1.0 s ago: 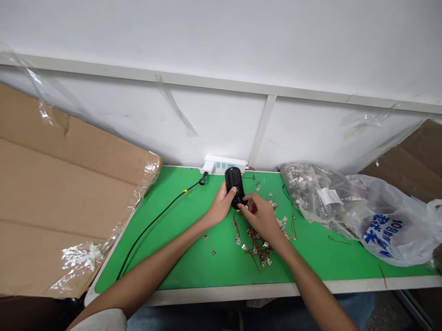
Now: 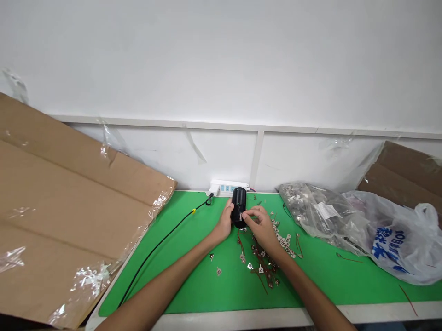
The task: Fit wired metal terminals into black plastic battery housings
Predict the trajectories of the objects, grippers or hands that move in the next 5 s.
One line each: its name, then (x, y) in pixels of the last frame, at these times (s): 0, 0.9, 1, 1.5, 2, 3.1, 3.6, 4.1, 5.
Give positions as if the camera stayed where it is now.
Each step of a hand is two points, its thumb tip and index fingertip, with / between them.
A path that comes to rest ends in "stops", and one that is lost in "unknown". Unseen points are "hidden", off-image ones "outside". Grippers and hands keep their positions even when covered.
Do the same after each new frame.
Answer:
black plastic battery housing: (238, 206) (246, 211) (246, 211) (247, 211) (246, 210) (248, 212) (241, 206) (241, 208) (246, 213)
left hand: (235, 203)/(240, 197) (241, 210)/(250, 207) (242, 210)/(250, 206) (243, 211)/(250, 207) (244, 217)/(246, 201) (246, 216)/(250, 211) (240, 210)/(243, 201) (238, 211)/(244, 201) (246, 217)/(249, 205)
right hand: (243, 214)/(242, 216) (245, 214)/(244, 217) (245, 214)/(244, 217) (247, 214)/(244, 217) (245, 216)/(243, 217) (245, 216)/(245, 218) (261, 206)/(257, 206) (266, 202)/(263, 203) (252, 214)/(252, 207)

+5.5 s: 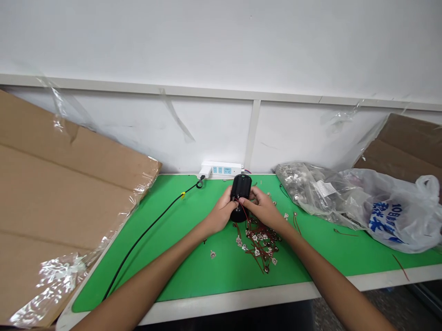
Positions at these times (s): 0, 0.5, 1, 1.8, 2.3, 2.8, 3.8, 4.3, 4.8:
black plastic battery housing: (240, 197) (239, 196) (221, 180) (218, 181) (223, 182) (221, 182) (231, 192) (239, 200) (240, 201)
metal terminal with red wire: (240, 203) (240, 201) (225, 185) (223, 185) (226, 187) (224, 187) (230, 195) hidden hidden
metal terminal with red wire: hidden hidden hidden (239, 205) (242, 200) (248, 192) (251, 191) (250, 192) (247, 192)
left hand: (239, 203)/(244, 188) (239, 202)/(242, 188) (222, 178)/(223, 176) (220, 186)/(217, 177) (223, 187)/(221, 179) (221, 187)/(221, 178) (230, 194)/(233, 186) (241, 195)/(243, 192) (242, 195)/(245, 192)
right hand: (241, 199)/(240, 194) (246, 195)/(245, 192) (252, 199)/(248, 194) (240, 206)/(239, 206) (246, 201)/(246, 204) (250, 192)/(249, 189) stops

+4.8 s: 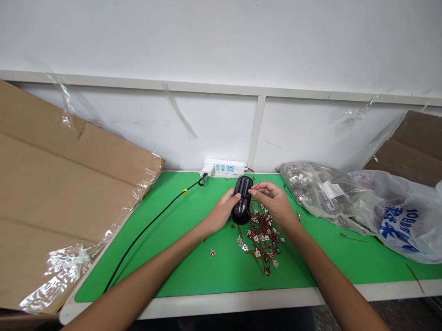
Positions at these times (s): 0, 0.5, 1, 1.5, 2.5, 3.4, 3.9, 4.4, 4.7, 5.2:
black plastic battery housing: (242, 200) (242, 199) (248, 194) (242, 199) (243, 204) (248, 203) stops
left hand: (244, 194)/(247, 191) (240, 192)/(244, 191) (249, 201)/(247, 185) (254, 214)/(246, 193) (250, 214)/(241, 195) (252, 215)/(248, 191) (255, 214)/(248, 187) (257, 216)/(250, 187) stops
right hand: (252, 191)/(254, 191) (249, 194)/(249, 194) (253, 191)/(254, 194) (251, 195)/(249, 196) (249, 197)/(248, 199) (250, 194)/(250, 200) (252, 193)/(253, 199) (254, 195)/(256, 201) stops

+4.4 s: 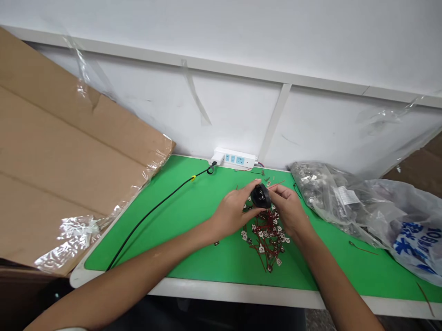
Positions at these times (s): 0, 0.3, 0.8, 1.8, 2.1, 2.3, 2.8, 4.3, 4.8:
black plastic battery housing: (260, 196) (259, 195) (260, 196) (256, 193) (252, 189) (247, 185) (249, 195) (253, 201) (253, 200)
metal terminal with red wire: hidden hidden hidden hidden hidden hidden (246, 195) (249, 205) (250, 205)
metal terminal with red wire: hidden hidden hidden hidden (257, 189) (254, 187) (252, 195) (254, 207) (255, 206)
left hand: (264, 211)/(261, 181) (265, 212)/(261, 182) (265, 213)/(262, 184) (262, 208)/(257, 177) (255, 200)/(255, 178) (246, 191)/(249, 176) (252, 199)/(254, 180) (254, 205)/(258, 190) (256, 204)/(258, 192)
right hand: (265, 190)/(265, 196) (264, 190)/(265, 196) (264, 191)/(266, 199) (263, 188)/(264, 194) (266, 184)/(262, 190) (262, 187)/(258, 187) (260, 196)/(253, 184) (256, 207)/(257, 202) (254, 205)/(257, 201)

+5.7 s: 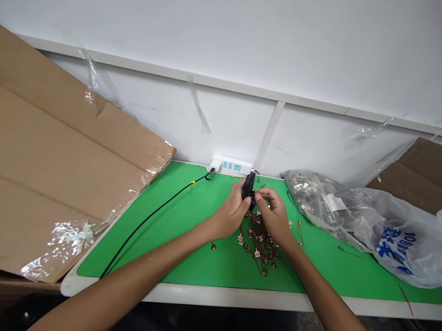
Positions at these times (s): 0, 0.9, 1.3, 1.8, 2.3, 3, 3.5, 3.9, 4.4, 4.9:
black plastic battery housing: (249, 191) (255, 200) (254, 200) (252, 201) (249, 206) (248, 205) (239, 189) (237, 189) (222, 178) (215, 177)
left hand: (251, 198)/(252, 178) (260, 213)/(257, 189) (261, 215)/(255, 190) (258, 211)/(253, 191) (258, 216)/(251, 196) (261, 218)/(251, 201) (257, 201)/(245, 194) (251, 188)/(241, 193) (213, 162)/(224, 171) (214, 166)/(218, 171)
right hand: (258, 196)/(256, 196) (260, 196)/(259, 199) (258, 195)/(258, 201) (257, 195)/(262, 183) (253, 197)/(248, 192) (266, 186)/(252, 200) (261, 191)/(245, 200) (260, 192)/(239, 202) (259, 193)/(252, 193) (251, 217)/(247, 214)

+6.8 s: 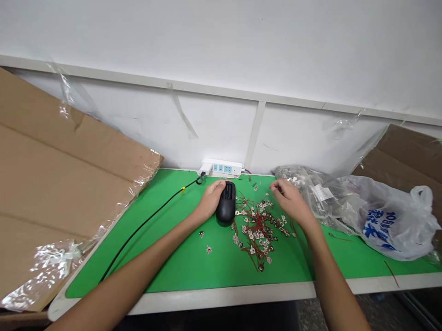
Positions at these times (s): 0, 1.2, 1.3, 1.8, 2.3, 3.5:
black plastic battery housing: (226, 203) (237, 218) (236, 219) (237, 222) (238, 217) (236, 226)
small metal contact plate: (272, 187) (244, 192) (240, 194) (239, 195) hidden hidden
left hand: (229, 181)/(231, 184) (238, 193)/(245, 191) (238, 193)/(246, 193) (237, 192)/(245, 195) (237, 204)/(247, 196) (242, 194)/(244, 196)
right hand: (273, 188)/(272, 191) (250, 196)/(252, 188) (248, 199)/(247, 191) (245, 200)/(242, 197) (247, 208)/(248, 194) (250, 193)/(253, 207)

